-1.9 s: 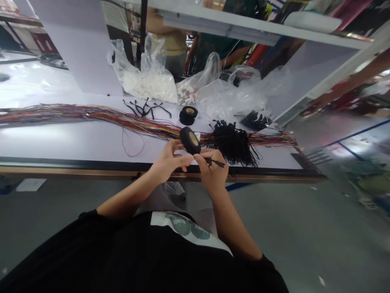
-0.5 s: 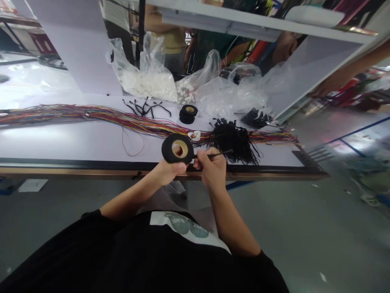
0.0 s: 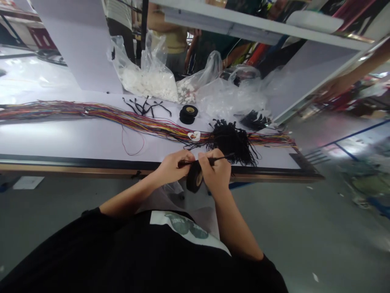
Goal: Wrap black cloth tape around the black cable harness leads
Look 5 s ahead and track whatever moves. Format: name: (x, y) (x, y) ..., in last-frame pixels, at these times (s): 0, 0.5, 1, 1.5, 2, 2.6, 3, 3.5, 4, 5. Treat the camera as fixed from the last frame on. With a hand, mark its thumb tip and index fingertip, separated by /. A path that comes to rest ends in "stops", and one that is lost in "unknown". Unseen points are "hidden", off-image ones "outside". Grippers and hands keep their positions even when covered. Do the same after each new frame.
black cloth tape roll: (194, 177) (192, 171) (186, 143) (184, 152) (188, 174) (192, 151) (185, 146) (192, 181) (192, 153) (182, 160)
left hand: (190, 166)/(192, 163) (191, 165)/(189, 163) (187, 155)/(184, 158) (183, 167)/(190, 162) (193, 194)/(194, 162) (190, 161)/(189, 164) (186, 150)/(190, 158) (190, 202)/(196, 168) (191, 162)/(189, 166) (200, 178)/(193, 161)
right hand: (200, 153)/(204, 163) (195, 155)/(200, 164) (197, 153)/(200, 157) (196, 157)/(200, 164) (201, 154)/(204, 163) (193, 157)/(196, 160) (194, 158)/(196, 163) (199, 155)/(202, 161) (194, 158)/(196, 161) (199, 155)/(203, 163)

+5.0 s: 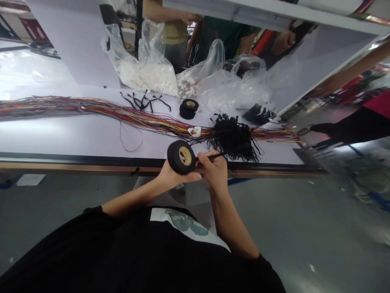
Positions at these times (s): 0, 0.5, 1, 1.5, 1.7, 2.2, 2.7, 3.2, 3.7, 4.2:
black cloth tape roll: (181, 157) (190, 179) (190, 158) (180, 149) (187, 167) (194, 151) (195, 154) (188, 143) (185, 147) (195, 177)
left hand: (200, 176)/(193, 158) (194, 163)/(192, 160) (189, 157)/(190, 160) (191, 164)/(187, 160) (190, 162)/(185, 161) (192, 163)/(190, 160) (189, 159)/(187, 164) (196, 158)/(192, 153) (198, 150)/(192, 154) (197, 163)/(192, 163)
right hand: (199, 152)/(203, 159) (196, 155)/(201, 162) (192, 155)/(194, 157) (194, 156)/(198, 162) (197, 153)/(200, 161) (198, 154)/(202, 163) (198, 152)/(202, 161) (199, 153)/(200, 158) (196, 156)/(200, 164) (194, 160)/(200, 164)

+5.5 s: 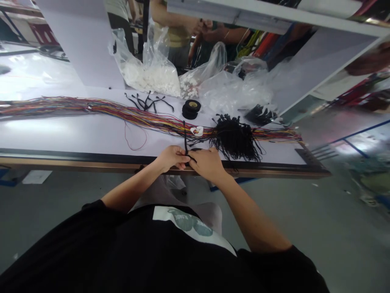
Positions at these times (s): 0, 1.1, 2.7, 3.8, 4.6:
black cloth tape roll: (191, 158) (190, 148) (189, 144) (206, 157) (207, 156)
short black cable lead: (186, 146) (180, 145) (144, 99) hidden hidden
left hand: (190, 159)/(185, 156) (183, 157)/(180, 158) (150, 109)/(149, 114) (182, 124)/(184, 124) (192, 107)/(192, 110)
right hand: (190, 158)/(189, 159) (184, 155)/(184, 153) (188, 153)/(188, 147) (206, 148)/(205, 143) (206, 135)/(202, 131)

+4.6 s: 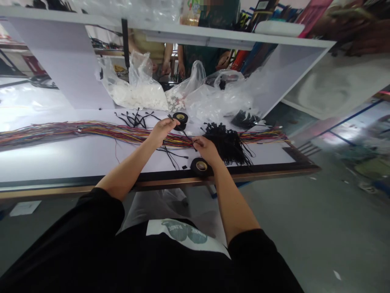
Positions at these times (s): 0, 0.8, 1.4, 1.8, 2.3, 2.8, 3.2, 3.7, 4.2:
short black cable lead: (186, 136) (187, 136) (188, 132) (189, 132) (192, 126) (192, 128) (190, 128) (186, 127) (186, 125)
left hand: (177, 121)/(177, 123) (179, 140)/(179, 142) (183, 136)/(182, 136) (182, 137)/(183, 131) (182, 137)/(182, 134) (179, 135)/(180, 132) (177, 135)/(177, 132) (174, 137)/(175, 136) (173, 137)/(174, 136)
right hand: (195, 145)/(191, 141) (190, 136)/(194, 136) (192, 134)/(195, 133) (186, 136)/(187, 133) (185, 139)/(185, 130) (187, 134)/(184, 129) (183, 129)/(181, 129) (179, 134)/(176, 130) (181, 130)/(178, 129)

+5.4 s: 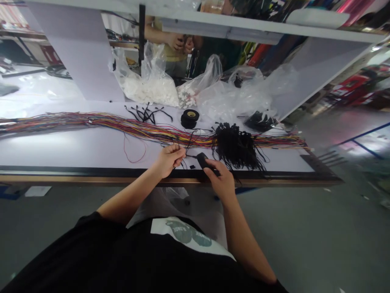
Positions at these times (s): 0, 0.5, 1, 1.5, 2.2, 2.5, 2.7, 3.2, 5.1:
black cloth tape roll: (204, 163) (202, 169) (200, 170) (201, 174) (199, 159) (190, 162) (191, 161) (192, 173) (278, 258)
short black cable lead: (188, 146) (187, 154) (187, 162) (191, 160) (190, 170) (184, 157) (189, 154) (194, 157) (277, 273)
left hand: (186, 150)/(184, 152) (187, 161)/(190, 157) (192, 166)/(194, 165) (194, 167)/(193, 159) (191, 169)/(185, 170) (182, 154)/(180, 155) (184, 157)/(186, 160) (191, 162)/(194, 161) unknown
right hand: (206, 167)/(202, 160) (204, 175)/(201, 169) (201, 176)/(196, 169) (206, 162)/(200, 158) (203, 152)/(205, 144) (196, 158)/(194, 151) (193, 159)/(191, 152) (195, 159)/(190, 152) (256, 265)/(282, 258)

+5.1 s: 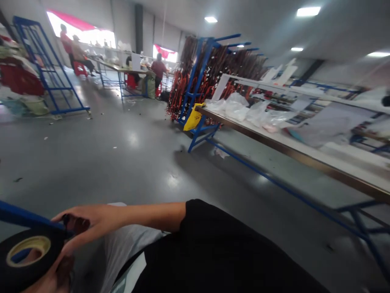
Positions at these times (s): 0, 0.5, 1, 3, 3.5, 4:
black cloth tape roll: (29, 254) (91, 224) (95, 196) (67, 223) outside (55, 275)
short black cable lead: (68, 226) (79, 223) (84, 213) (72, 210) (46, 248) (41, 241)
right hand: (65, 251)/(53, 224) (68, 237)/(69, 236) (80, 218)/(83, 216) unknown

